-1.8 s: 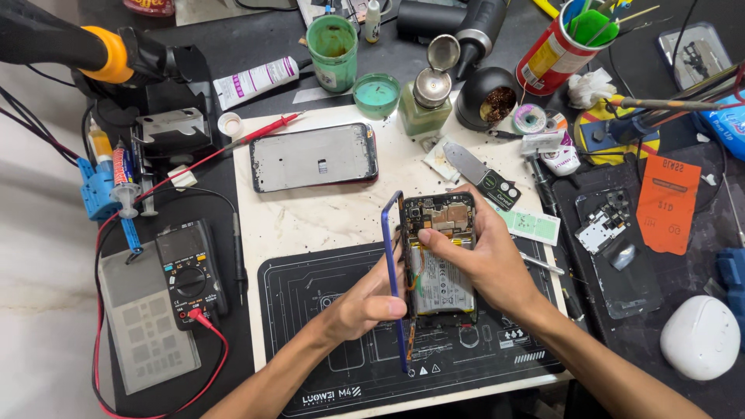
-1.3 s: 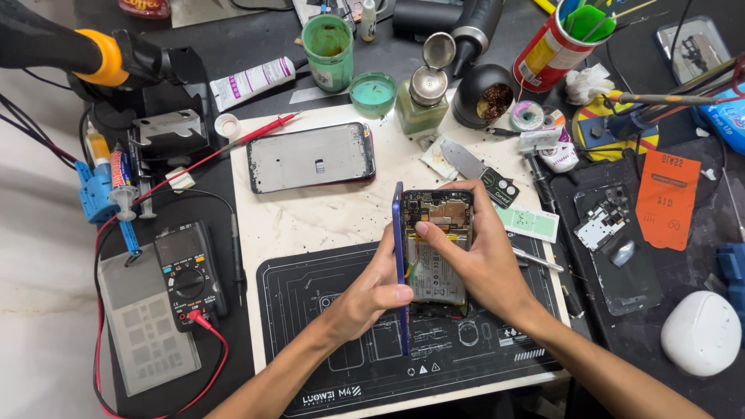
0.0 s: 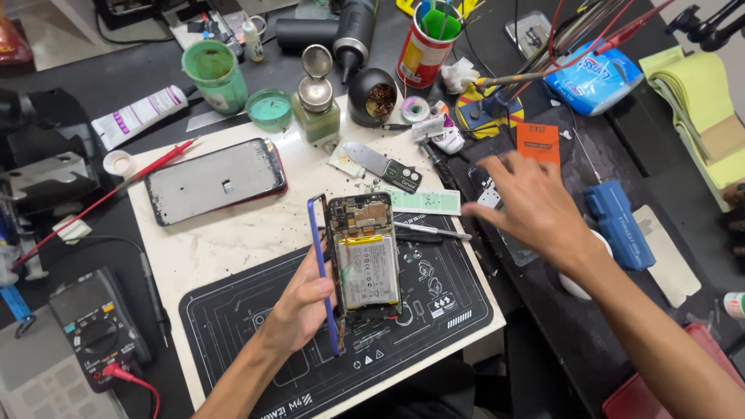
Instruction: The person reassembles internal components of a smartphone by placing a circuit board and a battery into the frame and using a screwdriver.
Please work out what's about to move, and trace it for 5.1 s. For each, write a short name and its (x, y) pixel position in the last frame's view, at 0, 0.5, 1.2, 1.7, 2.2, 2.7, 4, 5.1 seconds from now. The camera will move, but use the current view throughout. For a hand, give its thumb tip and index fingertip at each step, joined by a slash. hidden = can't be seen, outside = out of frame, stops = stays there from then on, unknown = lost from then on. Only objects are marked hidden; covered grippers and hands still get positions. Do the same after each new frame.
opened smartphone body with battery: (365, 258) (356, 265) (351, 261) (358, 252) (358, 254) (362, 256) (375, 269) (371, 264)
blue phone frame: (324, 275) (322, 281) (320, 277) (329, 275) (328, 274) (332, 275) (345, 284) (351, 280)
black circuit board cover plate: (487, 193) (484, 213) (331, 222) (368, 175) (364, 193) (344, 214) (361, 225) (361, 221)
left hand: (329, 287)/(351, 227) (322, 292)/(338, 223) (320, 289)/(331, 216) (331, 291)/(340, 220) (335, 288)/(339, 215) (338, 289)/(341, 218) (351, 303)/(360, 228) (362, 300)/(359, 231)
right hand: (466, 211)/(485, 164) (481, 217)/(492, 195) (387, 209)/(383, 197) (423, 167)/(416, 155) (414, 184)/(407, 173) (384, 211)/(384, 200) (362, 220)/(360, 218) (359, 227)/(357, 221)

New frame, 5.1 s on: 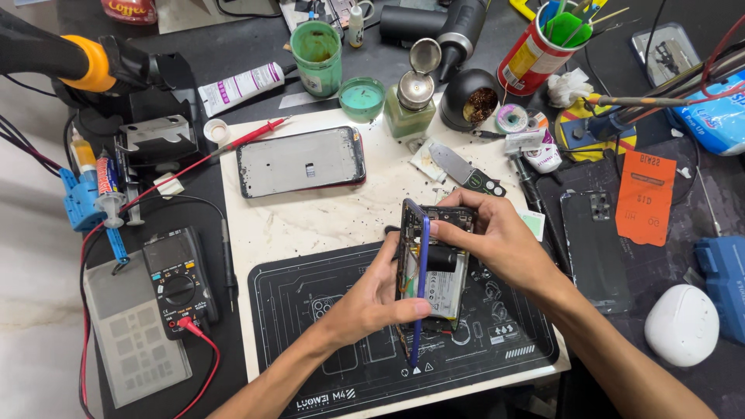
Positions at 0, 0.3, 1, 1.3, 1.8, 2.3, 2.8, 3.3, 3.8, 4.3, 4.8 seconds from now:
opened smartphone body with battery: (438, 271) (432, 275) (430, 279) (431, 280) (417, 268) (425, 277) (430, 286) (424, 298) (414, 281) (391, 260) (369, 256)
blue phone frame: (414, 284) (430, 279) (429, 282) (429, 283) (417, 269) (425, 277) (430, 286) (424, 298) (414, 281) (391, 260) (369, 256)
black circuit board cover plate: (447, 229) (436, 232) (433, 236) (434, 238) (415, 228) (423, 237) (430, 248) (431, 251) (411, 228) (379, 207) (363, 202)
left hand: (427, 309)/(428, 234) (402, 250)/(399, 230) (407, 253)/(427, 238) (412, 259)/(425, 252) (398, 243)/(413, 239) (410, 259)/(421, 241) (405, 257)/(424, 254) (404, 260)/(419, 268) (387, 239)/(408, 240) (355, 220)/(378, 220) (339, 213)/(362, 216)
right hand: (432, 230)/(429, 224) (430, 232)/(429, 225) (428, 239)/(425, 232) (427, 243)/(426, 234) (454, 206)/(425, 204) (448, 218)/(429, 217) (439, 236)/(429, 234) (446, 219)/(423, 234) (442, 227)/(446, 237) (434, 236)/(435, 208) (415, 307)/(406, 294)

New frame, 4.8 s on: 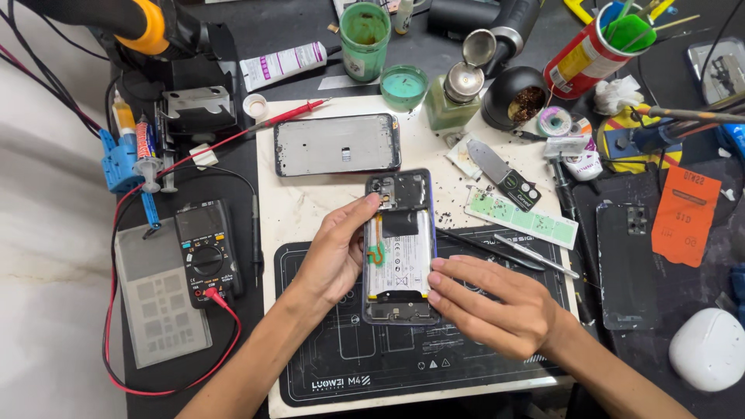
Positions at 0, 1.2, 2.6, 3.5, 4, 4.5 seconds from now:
opened smartphone body with battery: (399, 247) (484, 241) (490, 242) (477, 240) (486, 213) (478, 230)
blue phone frame: (399, 247) (485, 235) (491, 239) (480, 236) (487, 207) (478, 226)
left hand: (371, 201)/(392, 206) (469, 255)/(486, 224) (477, 252)/(494, 222) (456, 246)/(466, 234) (442, 215)/(453, 192) (448, 236)/(465, 215)
right hand: (443, 302)/(437, 288) (505, 255)/(512, 227) (515, 259)/(523, 235) (509, 252)/(506, 230) (536, 225)/(541, 201) (507, 239)/(507, 220)

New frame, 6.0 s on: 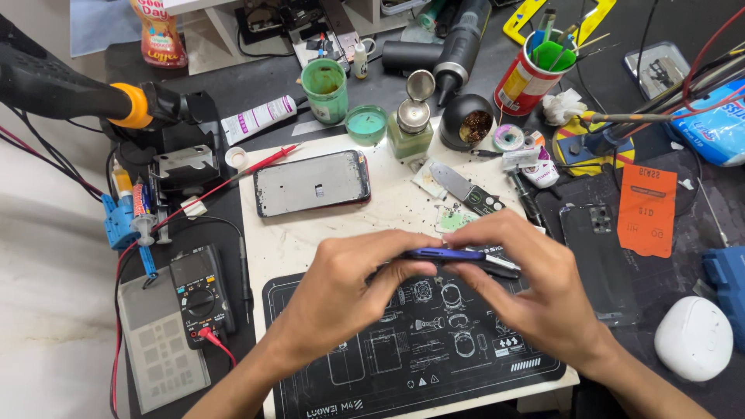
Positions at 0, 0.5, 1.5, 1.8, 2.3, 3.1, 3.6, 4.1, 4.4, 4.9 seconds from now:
opened smartphone body with battery: (436, 257) (438, 260) (417, 241) (424, 253) (423, 248) (437, 257) (439, 266) (453, 223) (433, 218) (468, 214)
blue phone frame: (436, 253) (438, 256) (420, 238) (424, 250) (423, 244) (437, 254) (439, 262) (455, 233) (433, 220) (468, 214)
black circuit board cover plate: hidden hidden hidden hidden hidden hidden hidden (497, 202) (479, 196) (488, 180)
left hand: (423, 268)/(434, 241) (423, 268)/(439, 239) (408, 256)/(403, 237) (410, 267)/(402, 256) (416, 266)/(416, 221) (429, 273)/(437, 248) (436, 279)/(448, 256) (413, 251)/(434, 221) (431, 265)/(444, 231) (470, 301)/(463, 236)
right hand: (456, 270)/(458, 237) (462, 272)/(461, 249) (474, 248)/(482, 207) (450, 270)/(442, 245) (466, 255)/(457, 235) (457, 273)/(463, 240) (466, 278)/(465, 261) (569, 184)/(557, 151) (518, 195)/(494, 176) (520, 176)/(506, 162)

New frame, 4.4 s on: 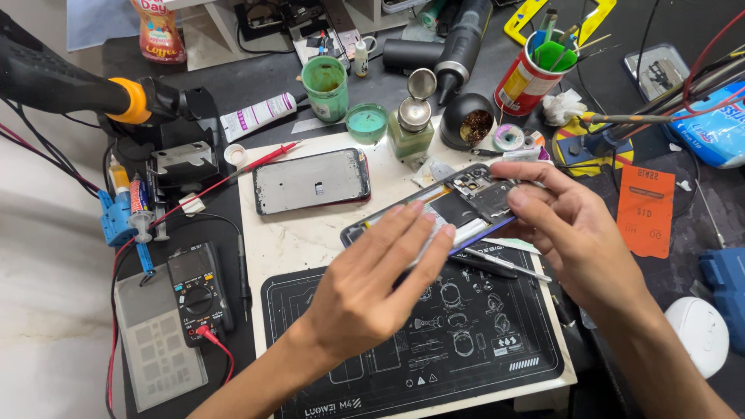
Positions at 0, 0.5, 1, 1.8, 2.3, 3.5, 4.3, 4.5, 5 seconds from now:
opened smartphone body with battery: (433, 215) (469, 212) (450, 261) (398, 213) (408, 221) (426, 255) (420, 281) (413, 286) (425, 309)
blue phone frame: (433, 218) (469, 212) (450, 261) (398, 213) (408, 221) (426, 255) (420, 281) (413, 286) (425, 309)
black circuit board cover plate: (480, 193) (490, 178) (464, 218) (407, 162) (423, 170) (436, 203) (418, 236) (406, 240) (421, 265)
black screwdriver with silver cap: (533, 194) (533, 194) (533, 194) (533, 194) (533, 194) (533, 194) (536, 163) (508, 181) (505, 186)
long black brush: (480, 265) (480, 265) (480, 265) (470, 256) (468, 263) (595, 156) (589, 173) stops
thin silver metal tool: (510, 265) (510, 265) (510, 265) (485, 254) hidden hidden (644, 231) stops
left hand: (432, 262)/(446, 229) (471, 298)/(464, 234) (434, 250)/(438, 214) (368, 206)/(366, 167) (375, 214)/(376, 173) (410, 240)/(410, 174) (407, 234)/(387, 226) (400, 231)/(377, 232) (413, 241)/(393, 239)
right hand: (519, 193)/(494, 174) (520, 175)/(506, 160) (492, 212)/(488, 201) (479, 274)/(482, 242) (477, 279)/(480, 256) (573, 179)/(597, 152) (512, 187)/(523, 168) (494, 204)/(502, 180) (498, 206)/(506, 182)

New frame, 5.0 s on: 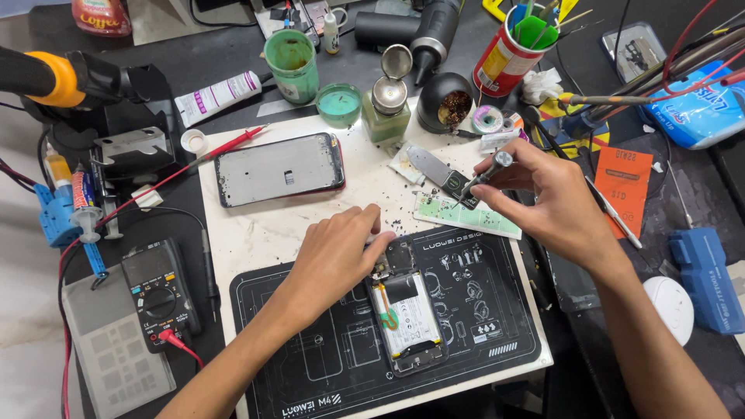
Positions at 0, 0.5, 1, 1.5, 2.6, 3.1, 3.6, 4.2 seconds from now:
black screwdriver with silver cap: (485, 176) (476, 209) (486, 210) (482, 220) (432, 250) (433, 252) (446, 238) (478, 223)
left hand: (391, 233)/(370, 232) (421, 247)/(419, 236) (422, 245)/(415, 235) (418, 242)/(412, 235) (396, 263)/(391, 223) (397, 262)/(392, 226) (412, 256)/(411, 242) (408, 235)/(409, 236)
right hand: (477, 196)/(484, 171) (472, 229)/(477, 197) (480, 231)/(486, 197) (469, 239)/(483, 208) (431, 275)/(430, 245) (433, 279)/(429, 249) (440, 259)/(443, 229) (466, 243)/(477, 213)

